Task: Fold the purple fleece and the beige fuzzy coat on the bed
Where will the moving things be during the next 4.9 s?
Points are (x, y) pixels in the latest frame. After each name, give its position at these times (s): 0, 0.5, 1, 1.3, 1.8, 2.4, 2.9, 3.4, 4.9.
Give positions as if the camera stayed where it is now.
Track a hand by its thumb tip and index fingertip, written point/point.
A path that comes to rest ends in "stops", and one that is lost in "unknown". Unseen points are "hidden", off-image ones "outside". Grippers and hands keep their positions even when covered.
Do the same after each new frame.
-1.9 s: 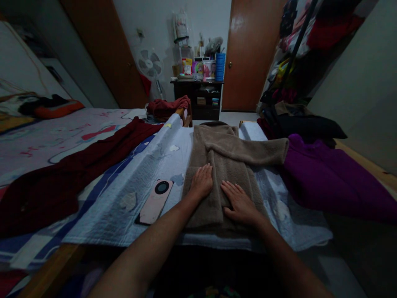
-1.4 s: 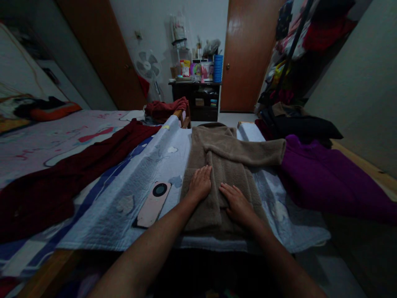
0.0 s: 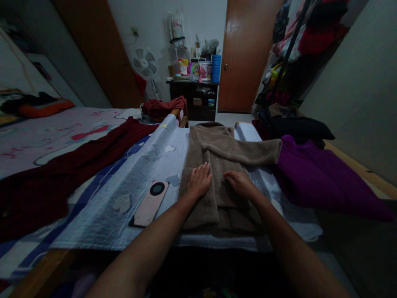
left hand: (210, 175)/(210, 164) (215, 178)/(214, 167) (215, 179)/(214, 167) (215, 178)/(214, 167) (215, 178)/(213, 166) (213, 169)/(209, 158) (210, 149)/(207, 144) (210, 149)/(208, 144) (205, 144)/(205, 143)
right hand: (228, 177)/(221, 176) (222, 181)/(222, 170) (226, 193)/(226, 180) (230, 202)/(229, 188) (230, 177)/(230, 175) (226, 177)/(228, 168) (233, 160)/(233, 163) (250, 144)/(251, 141) (227, 150)/(225, 151)

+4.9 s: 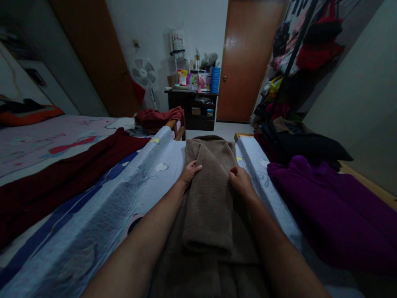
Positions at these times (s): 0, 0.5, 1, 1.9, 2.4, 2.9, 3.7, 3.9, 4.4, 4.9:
beige fuzzy coat: (212, 201) (210, 200) (210, 200) (209, 196) (211, 189) (212, 190) (211, 191) stops
left hand: (202, 165)/(202, 162) (196, 168)/(198, 163) (202, 165)/(201, 163) (200, 159)/(200, 152) unknown
right hand: (229, 173)/(227, 174) (221, 173)/(219, 167) (223, 173)/(220, 171) (221, 172)/(221, 164) (222, 171)/(222, 167) (222, 172)/(222, 168) (222, 172)/(219, 174) (223, 172)/(220, 174) (223, 173)/(219, 172) (225, 175)/(222, 174)

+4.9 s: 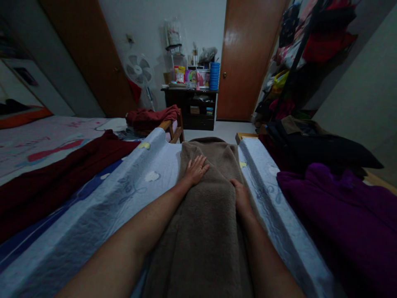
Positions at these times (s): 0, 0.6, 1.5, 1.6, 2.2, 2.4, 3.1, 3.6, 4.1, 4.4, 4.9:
beige fuzzy coat: (208, 209) (209, 211) (209, 209) (209, 208) (210, 205) (211, 205) (209, 207) (211, 207) (210, 213) (211, 220) (212, 222)
left hand: (207, 165)/(206, 158) (214, 185)/(208, 171) (211, 167)/(206, 160) (211, 165)/(205, 158) (201, 151)/(203, 149) (197, 152)/(200, 150) (209, 169)/(206, 163) (209, 161)/(204, 154) (208, 190)/(208, 176) (210, 217)/(209, 197) (211, 230)/(210, 208)
right hand: (227, 187)/(223, 185) (242, 181)/(237, 174) (209, 194)/(213, 179) (208, 194)/(213, 179) unknown

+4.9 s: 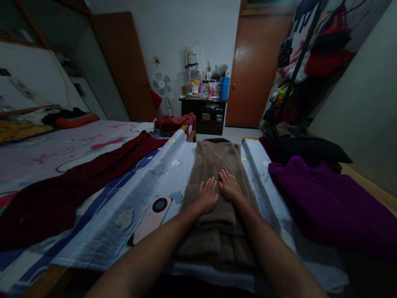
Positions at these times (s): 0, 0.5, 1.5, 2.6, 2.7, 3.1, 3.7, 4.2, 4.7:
left hand: (217, 195)/(217, 182) (221, 212)/(224, 198) (211, 216)/(220, 213) (217, 237)/(221, 221) (218, 239)/(222, 221) (218, 241)/(222, 223) (204, 230)/(216, 217) (215, 243)/(220, 222) (216, 262)/(220, 223)
right hand: (220, 183)/(219, 173) (222, 203)/(222, 191) (231, 216)/(226, 212) (223, 224)/(218, 210) (223, 225)/(221, 210) (233, 234)/(233, 214) (240, 235)/(233, 217) (246, 232)/(235, 223) (255, 236)/(241, 221)

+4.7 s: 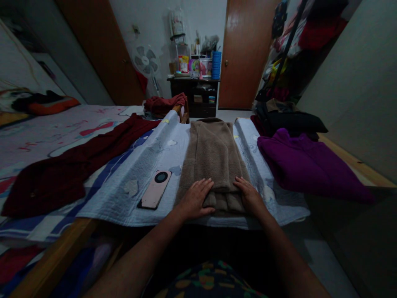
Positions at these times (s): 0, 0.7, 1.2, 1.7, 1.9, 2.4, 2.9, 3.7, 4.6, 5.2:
left hand: (213, 211)/(215, 184) (205, 214)/(215, 195) (202, 211)/(213, 194) (226, 213)/(228, 193) (232, 214)/(236, 200) (235, 210)/(235, 201) (237, 210)/(236, 201) (235, 205)/(235, 200) stops
right hand: (244, 192)/(232, 183) (234, 199)/(230, 188) (236, 211)/(229, 197) (244, 187)/(236, 182) (237, 184)/(233, 176) (236, 192)/(236, 179) (236, 176)/(235, 168) (231, 176)/(233, 166) (235, 195)/(237, 179) (238, 196)/(238, 181)

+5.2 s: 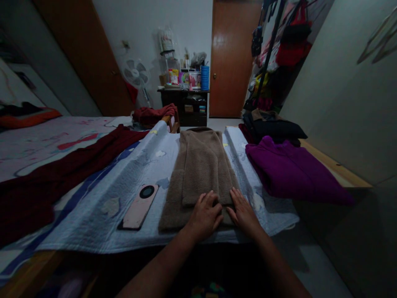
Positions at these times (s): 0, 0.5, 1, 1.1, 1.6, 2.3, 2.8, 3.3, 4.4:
left hand: (222, 216)/(221, 211) (199, 197)/(200, 190) (191, 193)/(192, 187) (190, 193)/(191, 185) (188, 197)/(191, 190) (202, 206)/(207, 194) (203, 208)/(206, 194) (208, 217)/(202, 192) unknown
right hand: (229, 207)/(228, 190) (222, 195)/(218, 184) (214, 201)/(212, 186) (215, 202)/(210, 187) (215, 202)/(209, 188) (214, 200)/(209, 191) (213, 190)/(214, 186) (208, 194)/(214, 184) (219, 197)/(217, 189)

